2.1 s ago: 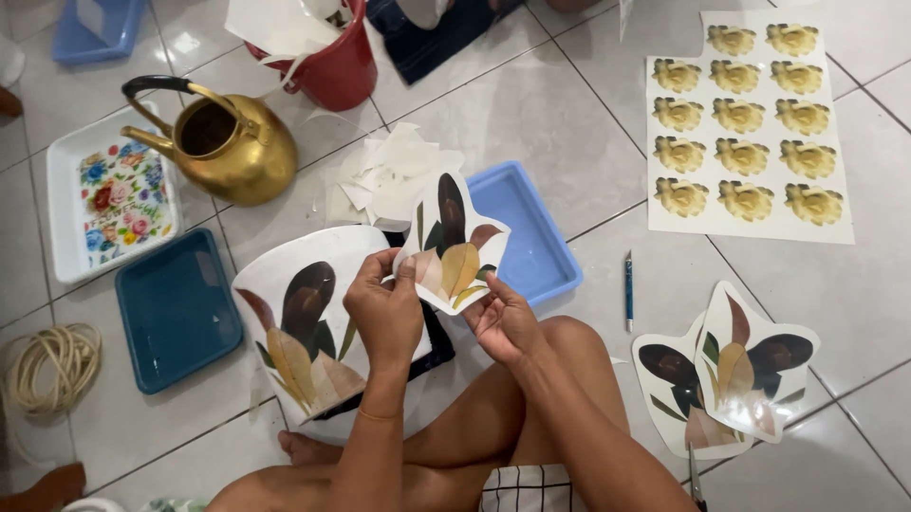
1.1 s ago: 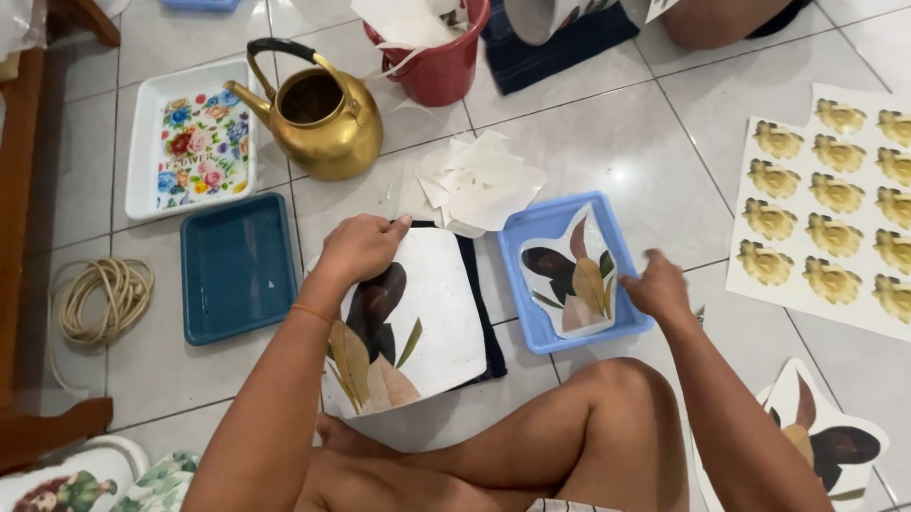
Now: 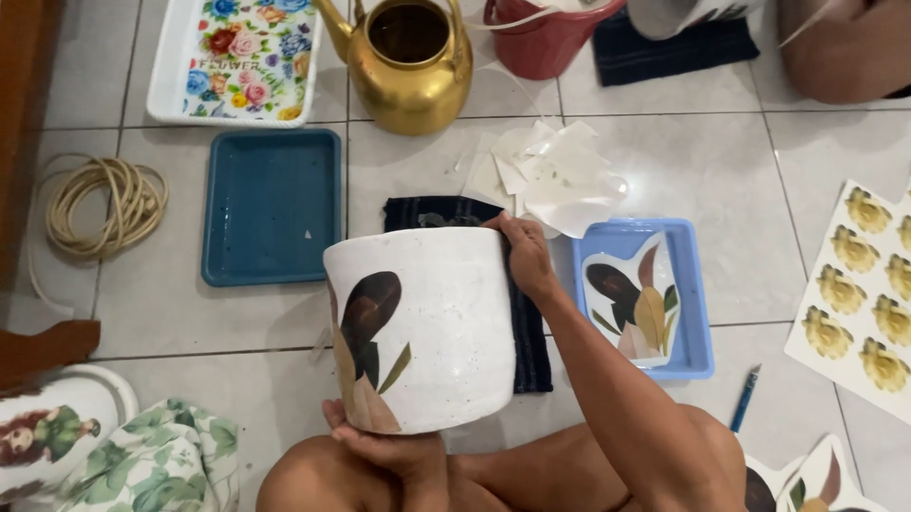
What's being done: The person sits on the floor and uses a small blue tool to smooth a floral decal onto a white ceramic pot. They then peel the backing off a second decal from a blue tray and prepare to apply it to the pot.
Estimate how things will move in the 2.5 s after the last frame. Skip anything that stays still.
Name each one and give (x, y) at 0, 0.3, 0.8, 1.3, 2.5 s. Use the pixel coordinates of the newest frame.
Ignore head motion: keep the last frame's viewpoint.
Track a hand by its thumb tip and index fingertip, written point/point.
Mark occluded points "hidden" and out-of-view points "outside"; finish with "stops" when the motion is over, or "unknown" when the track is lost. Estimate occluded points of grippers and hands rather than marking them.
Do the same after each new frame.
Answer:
white ceramic pot with leaf design: (421, 329) (418, 333) (465, 324) (464, 322) (427, 450)
left hand: (336, 434)/(330, 404) (324, 469)/(340, 431) (364, 423)/(393, 389) (350, 387)/(405, 355) outside
right hand: (502, 212)/(477, 238) (498, 220)/(492, 244) (531, 208)/(525, 239) (534, 211)/(531, 238) (484, 464)/(508, 384)

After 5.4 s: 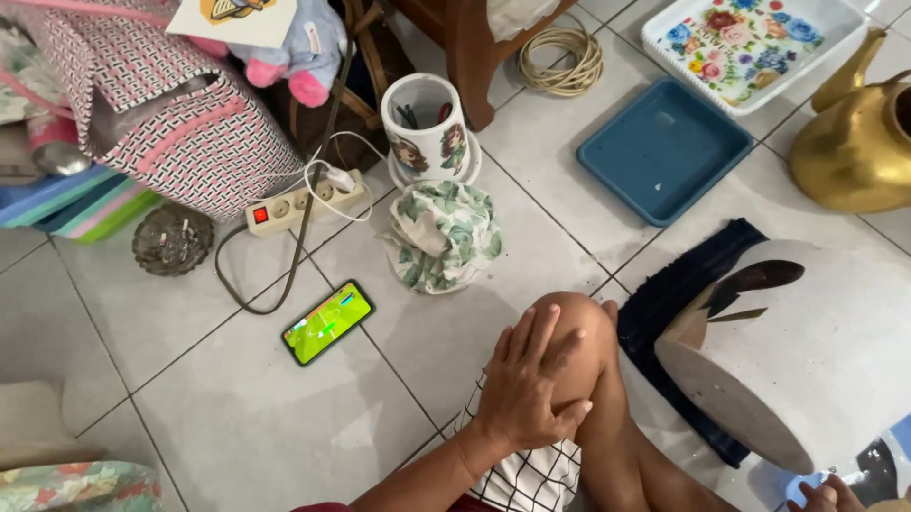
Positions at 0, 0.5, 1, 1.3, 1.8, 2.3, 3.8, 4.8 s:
left hand: (587, 404)/(583, 327) (580, 399)/(579, 326) (580, 396)/(580, 326) (579, 397)/(579, 326) (574, 384)/(567, 325) stops

